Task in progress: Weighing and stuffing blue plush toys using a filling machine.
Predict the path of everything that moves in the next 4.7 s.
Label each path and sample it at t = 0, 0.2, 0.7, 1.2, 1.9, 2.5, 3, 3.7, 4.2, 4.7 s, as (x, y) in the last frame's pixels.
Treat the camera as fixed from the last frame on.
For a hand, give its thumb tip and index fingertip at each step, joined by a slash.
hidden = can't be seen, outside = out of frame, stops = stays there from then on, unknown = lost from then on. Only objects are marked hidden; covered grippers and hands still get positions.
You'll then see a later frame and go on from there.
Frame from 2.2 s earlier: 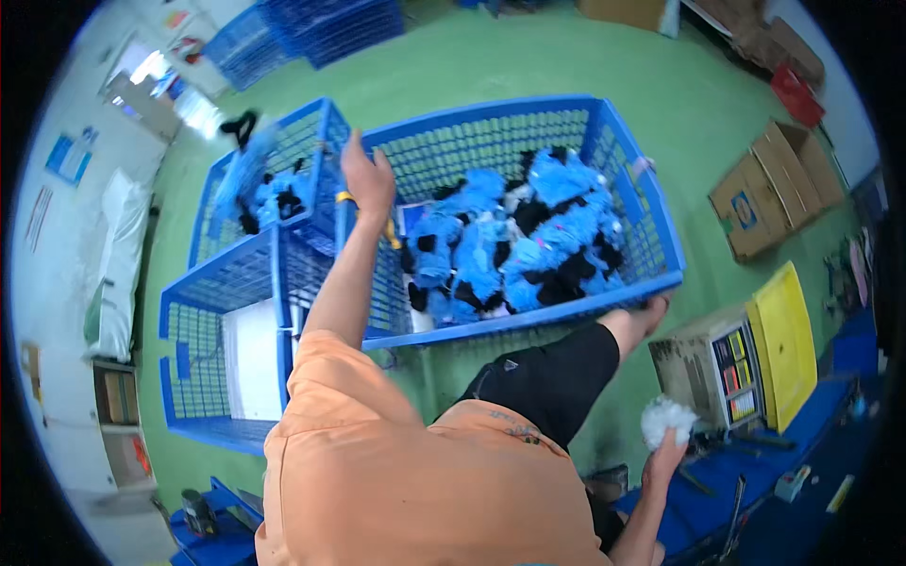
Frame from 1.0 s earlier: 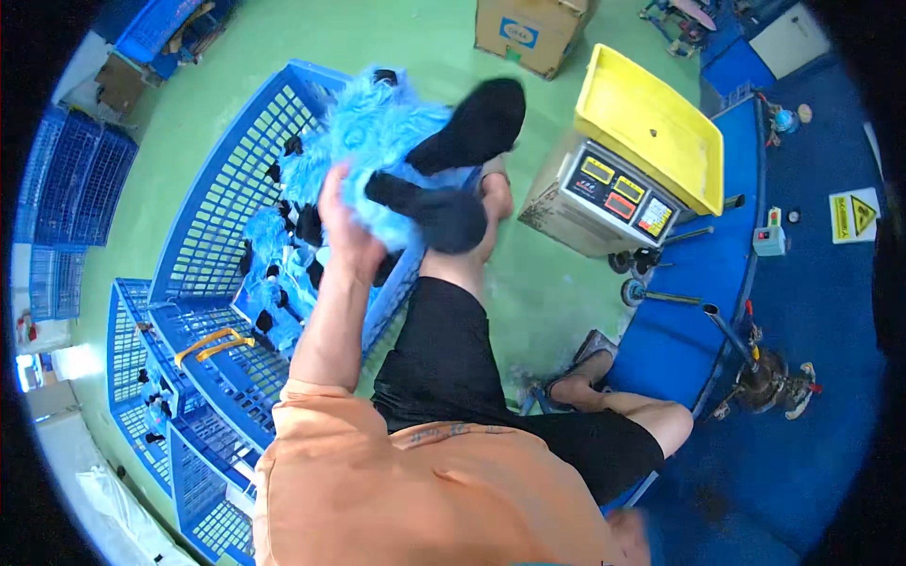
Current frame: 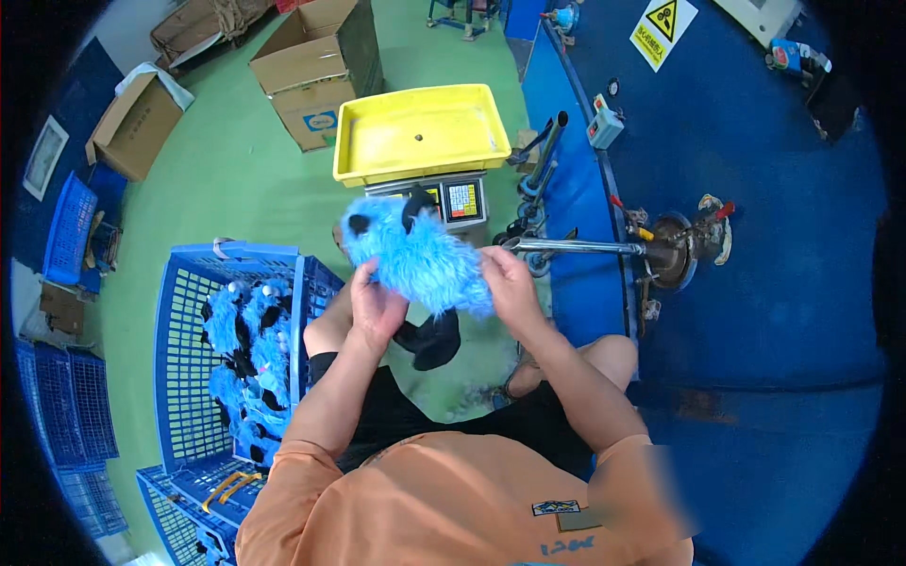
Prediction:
blue plush toy with black limbs: (415, 259) (411, 249) (383, 239) (546, 242) (535, 229) (591, 252) (582, 255) (592, 253) (594, 248) (620, 248)
left hand: (377, 258)/(395, 240) (368, 260)/(380, 234) (345, 251)/(355, 221) (495, 255)/(498, 242) (479, 270)/(488, 259) (491, 252)/(495, 232) (492, 249)/(493, 248) (500, 239)/(504, 241) (484, 245)/(487, 240) (518, 243)/(523, 244)
right hand: (475, 265)/(466, 255) (494, 263)/(489, 250) (498, 256)/(496, 248) (641, 277)/(643, 271) (537, 222)/(554, 227) (561, 247)/(564, 235) (539, 252)/(543, 238) (557, 243)/(556, 239) (546, 239)/(546, 238) (584, 246)/(585, 241)

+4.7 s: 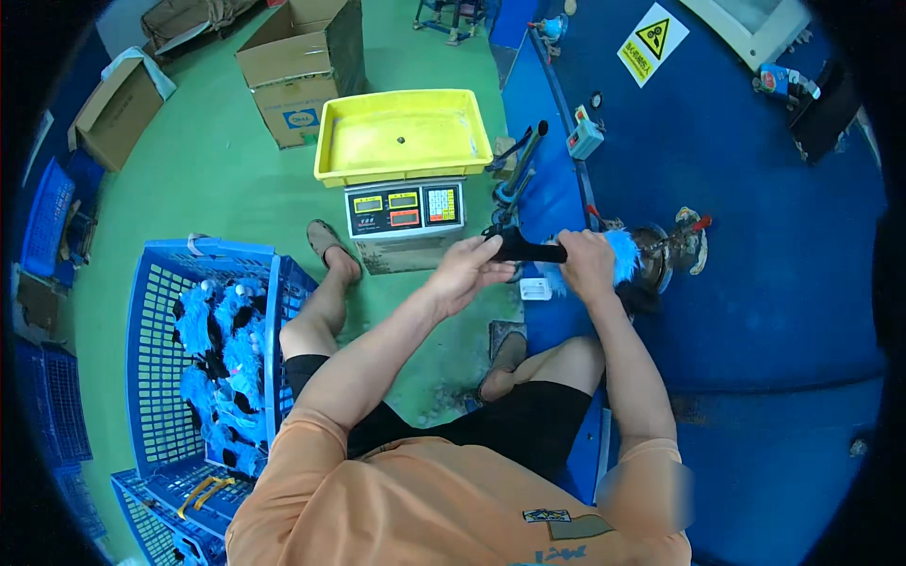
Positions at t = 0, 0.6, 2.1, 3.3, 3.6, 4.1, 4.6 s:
blue plush toy with black limbs: (597, 258) (579, 258) (556, 258) (542, 260) (537, 267) (579, 266) (571, 264)
left hand: (497, 250)/(501, 251) (467, 261)/(469, 259) (432, 259)/(435, 256) (486, 298)/(487, 286) (482, 289)/(484, 271) (472, 271)/(471, 244) (493, 232)/(488, 232)
right hand: (561, 255)/(563, 250) (538, 252)/(538, 245) (507, 255)/(510, 247) (477, 262)/(476, 230) (501, 259)/(492, 237) (558, 254)/(571, 241) (539, 257)/(545, 246)

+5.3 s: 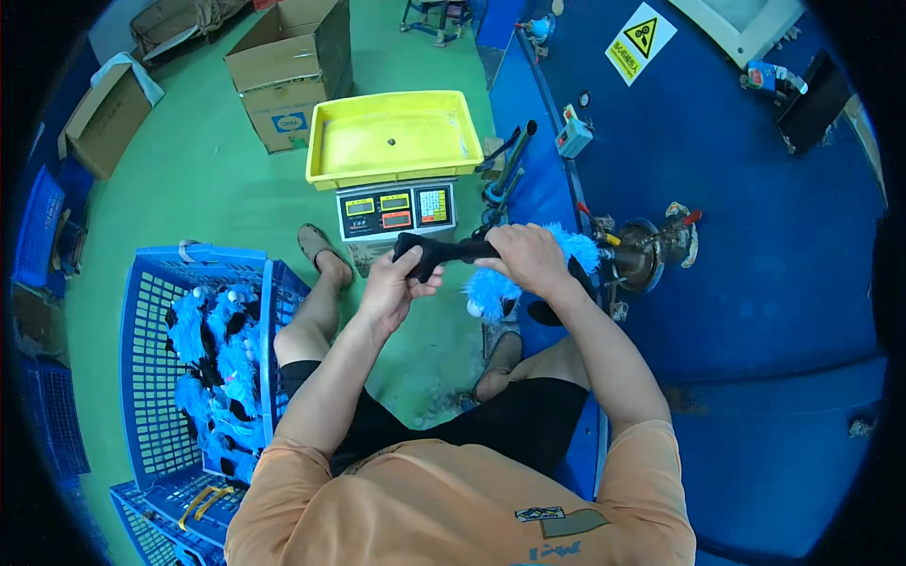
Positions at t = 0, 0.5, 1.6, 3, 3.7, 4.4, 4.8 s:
blue plush toy with black limbs: (531, 267) (484, 257) (520, 244) (503, 255) (518, 249) (523, 252) (526, 247)
left hand: (416, 248)/(425, 253) (430, 276)/(421, 251) (472, 214)/(470, 213) (451, 267)/(442, 245) (482, 248)/(468, 219) (492, 278)/(472, 248) (490, 265)/(472, 232)
right hand: (482, 258)/(501, 243) (465, 212)/(488, 225) (515, 246)/(522, 234) (479, 237)/(496, 231) (528, 220)/(538, 233) (540, 218)/(549, 229) (546, 216)/(553, 229)

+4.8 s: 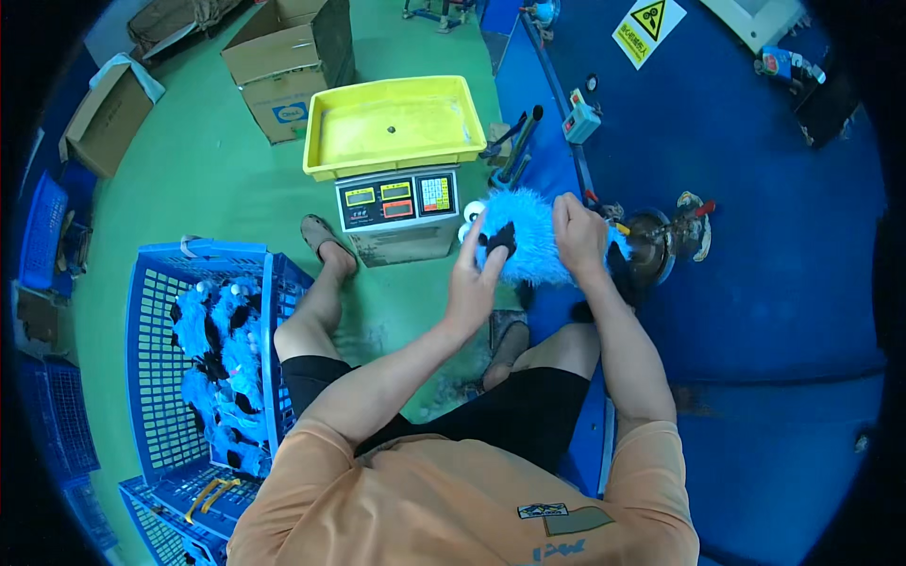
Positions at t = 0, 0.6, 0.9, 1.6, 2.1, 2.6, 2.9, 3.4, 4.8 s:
blue plush toy with black limbs: (534, 238) (498, 246) (525, 241) (471, 235) (481, 232) (473, 232) (470, 242) (461, 231) (374, 99)
left hand: (495, 256)/(477, 221) (462, 260)/(446, 246) (482, 266)/(467, 243) (470, 254)/(469, 246) (487, 257)/(489, 268) (478, 245)/(478, 249) (484, 260)/(478, 260) (477, 260)/(470, 259) (362, 107)/(370, 120)
right hand: (555, 205)/(563, 219) (526, 208)/(539, 221) (549, 208)/(560, 220) (489, 197)/(501, 209) (538, 204)/(547, 215) (528, 200)/(537, 210) stops

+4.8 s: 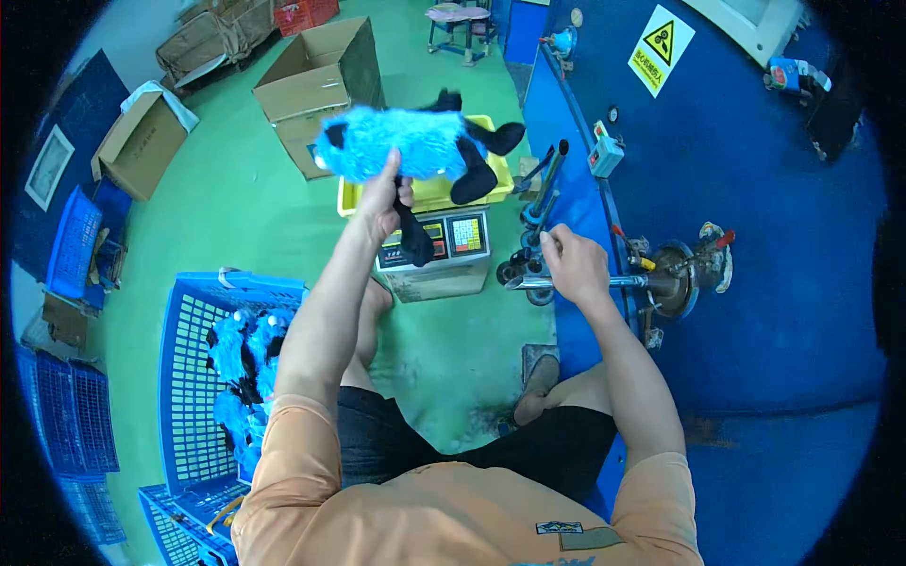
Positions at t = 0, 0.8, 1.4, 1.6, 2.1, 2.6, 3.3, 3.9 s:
blue plush toy with black limbs: (403, 146) (419, 174) (417, 173) (384, 165) (122, 470) (193, 548) (193, 548) hidden
blue plush toy with black limbs: hidden hidden hidden hidden hidden (273, 335) (225, 318) (335, 263)
left hand: (393, 153)/(401, 166) (366, 232)/(374, 235) (423, 193)/(422, 207) (383, 178)/(391, 185) (136, 458)/(137, 450) (262, 365)/(258, 362) (221, 325)/(216, 313) (258, 259)/(281, 237)
right hand: (547, 239)/(558, 250) (548, 241)/(560, 250) (553, 239)/(564, 248) (549, 237)/(561, 246) (565, 237)/(574, 250) (577, 240)/(581, 255) (560, 248)/(563, 257) (418, 318)/(409, 293)

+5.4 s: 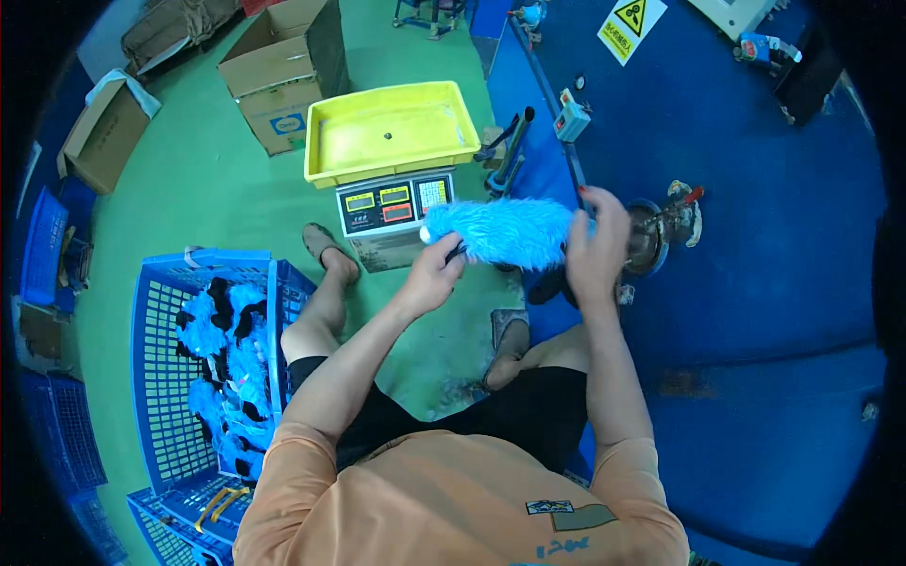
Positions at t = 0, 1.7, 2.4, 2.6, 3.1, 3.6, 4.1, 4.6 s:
blue plush toy with black limbs: (512, 233) (574, 239) (582, 245) (585, 245) (589, 245) (589, 246) (597, 242) (555, 241)
left hand: (467, 265)/(477, 250) (472, 258)/(475, 252) (495, 252)/(499, 248) (487, 253)/(490, 249) (501, 234)/(502, 228) (482, 242)/(482, 239) (486, 235)/(492, 234) (422, 253)/(423, 249)
right hand: (576, 220)/(577, 203) (524, 240)/(526, 227) (544, 242)/(549, 232) (537, 244)/(540, 233) (553, 245)/(555, 232) (551, 245)/(554, 232) (561, 244)/(563, 232) (508, 243)/(509, 231)

